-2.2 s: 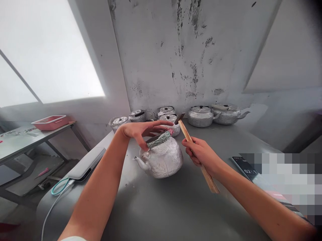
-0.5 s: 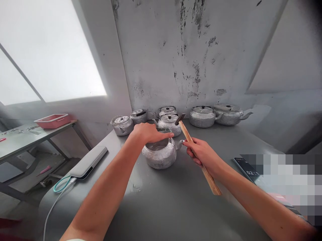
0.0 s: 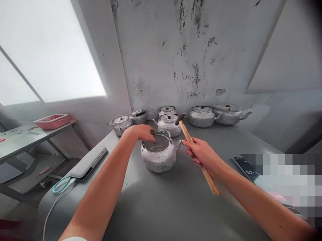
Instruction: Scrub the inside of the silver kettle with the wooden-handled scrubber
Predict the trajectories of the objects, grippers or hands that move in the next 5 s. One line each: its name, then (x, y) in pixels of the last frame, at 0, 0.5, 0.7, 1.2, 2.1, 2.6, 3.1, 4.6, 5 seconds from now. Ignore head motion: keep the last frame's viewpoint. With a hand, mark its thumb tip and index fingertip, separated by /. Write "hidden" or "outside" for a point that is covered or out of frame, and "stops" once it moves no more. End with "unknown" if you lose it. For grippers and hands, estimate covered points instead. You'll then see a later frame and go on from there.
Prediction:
lidless silver kettle with braided handle: (159, 154) (155, 142) (156, 143) (163, 150) (161, 150) (163, 154) (164, 154) (166, 153) (166, 152)
wooden-handled tool with metal head: (198, 155) (199, 152) (192, 140) (188, 160) (188, 173) (187, 181) (188, 183) (193, 180) (194, 176)
left hand: (156, 142)/(154, 136) (152, 131)/(150, 129) (160, 131)/(154, 129) (178, 142)/(169, 132) (172, 149)/(178, 135) (183, 158)/(176, 139) (177, 153)/(179, 144) (185, 151)/(182, 140) (188, 145)/(183, 139)
right hand: (182, 141)/(185, 146) (185, 138)/(187, 144) (186, 144)/(194, 151) (186, 163)/(196, 174) (177, 169)/(184, 185) (183, 178)/(191, 197) (193, 198)/(184, 195) (197, 195)/(193, 195) (197, 183)/(198, 194)

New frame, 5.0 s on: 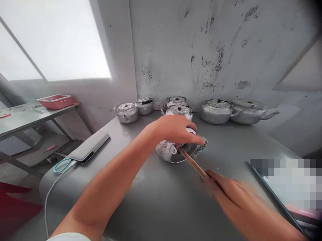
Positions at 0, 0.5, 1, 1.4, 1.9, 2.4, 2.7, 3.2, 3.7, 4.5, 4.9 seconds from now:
wooden-handled tool with metal head: (205, 176) (206, 175) (204, 176) (204, 174) (198, 176) (197, 179) (197, 179) (195, 178) (194, 179) (191, 180) (190, 180)
left hand: (207, 143)/(198, 134) (204, 143)/(197, 134) (195, 145)/(187, 137) (195, 140)/(192, 133) (189, 142)/(192, 134) (187, 145)/(191, 135) (185, 144)/(192, 134) (189, 148)/(189, 133) (198, 148)/(190, 134) (197, 147)/(189, 133) (190, 151)/(186, 134)
right hand: (208, 185)/(207, 196) (209, 179)/(206, 190) (206, 178)/(208, 191) (204, 175)/(213, 192) (198, 177)/(207, 195) (195, 176)/(201, 193) (197, 177)/(196, 188) (192, 174)/(198, 193) (190, 176)/(194, 192) (190, 175)/(188, 190) (189, 177)/(191, 195)

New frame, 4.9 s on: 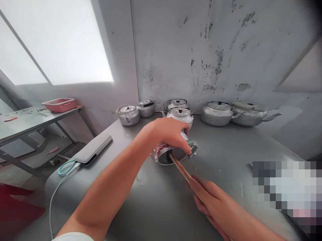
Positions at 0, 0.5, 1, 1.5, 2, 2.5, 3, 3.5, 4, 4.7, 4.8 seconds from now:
lidless silver kettle with braided handle: (172, 147) (173, 147) (173, 146) (174, 147) (174, 147) (174, 147) (159, 140) (161, 146) (162, 148) (168, 144) (168, 144)
wooden-handled tool with metal head: (192, 182) (194, 180) (193, 180) (192, 183) (192, 183) (192, 183) (202, 166) (203, 169) (203, 169) (212, 167) (211, 167)
left hand: (191, 154)/(187, 136) (190, 150)/(190, 135) (189, 148)/(189, 136) (189, 148)/(189, 135) (190, 148)/(189, 135) (190, 147)/(189, 135) (167, 123)/(170, 127) (164, 127)/(165, 131) (167, 126)/(165, 124) (174, 140)/(166, 134) (174, 139)/(166, 134)
right hand: (191, 179)/(193, 197) (192, 177)/(198, 200) (191, 179)/(196, 199) (191, 180)/(196, 202) (190, 180)/(199, 201) (192, 180)/(195, 202) (195, 171)/(201, 185) (194, 173)/(200, 186) (194, 172)/(200, 186) (200, 165)/(203, 175) (200, 165)/(202, 174)

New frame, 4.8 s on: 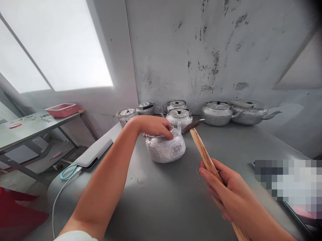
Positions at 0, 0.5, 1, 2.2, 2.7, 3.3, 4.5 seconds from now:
lidless silver kettle with braided handle: (166, 145) (166, 147) (165, 146) (163, 143) (172, 142) (169, 147) (167, 158)
left hand: (172, 140)/(164, 136) (176, 137)/(164, 137) (176, 137)/(164, 138) (179, 133)/(163, 130) (178, 132)/(166, 135) (176, 135)/(162, 138) (165, 134)/(169, 133)

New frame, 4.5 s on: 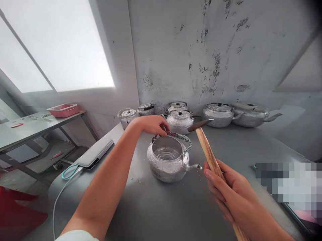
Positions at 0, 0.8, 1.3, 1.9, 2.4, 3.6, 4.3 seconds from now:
lidless silver kettle with braided handle: (169, 159) (171, 155) (169, 152) (172, 150) (176, 146) (173, 144) (169, 145)
left hand: (166, 136)/(170, 135) (162, 127)/(163, 126) (157, 129)/(161, 126) (156, 134)/(163, 130) (157, 134)/(163, 132) (159, 130)/(162, 133) (163, 132)/(159, 127)

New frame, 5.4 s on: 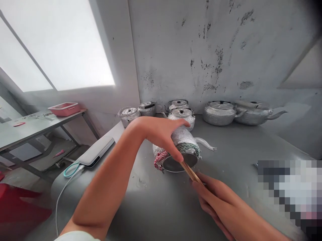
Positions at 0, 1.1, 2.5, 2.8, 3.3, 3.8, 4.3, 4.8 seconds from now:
lidless silver kettle with braided handle: (176, 149) (184, 151) (176, 152) stops
wooden-handled tool with metal head: (199, 183) hidden (193, 183) (192, 183) (192, 185) (193, 183) (194, 183) (198, 184)
left hand: (183, 162)/(189, 125) (203, 166)/(192, 132) (196, 172)/(193, 136) (203, 171)/(193, 136) (200, 173)/(198, 136) (200, 175)/(202, 138) (202, 177)/(201, 137) (199, 174)/(197, 135)

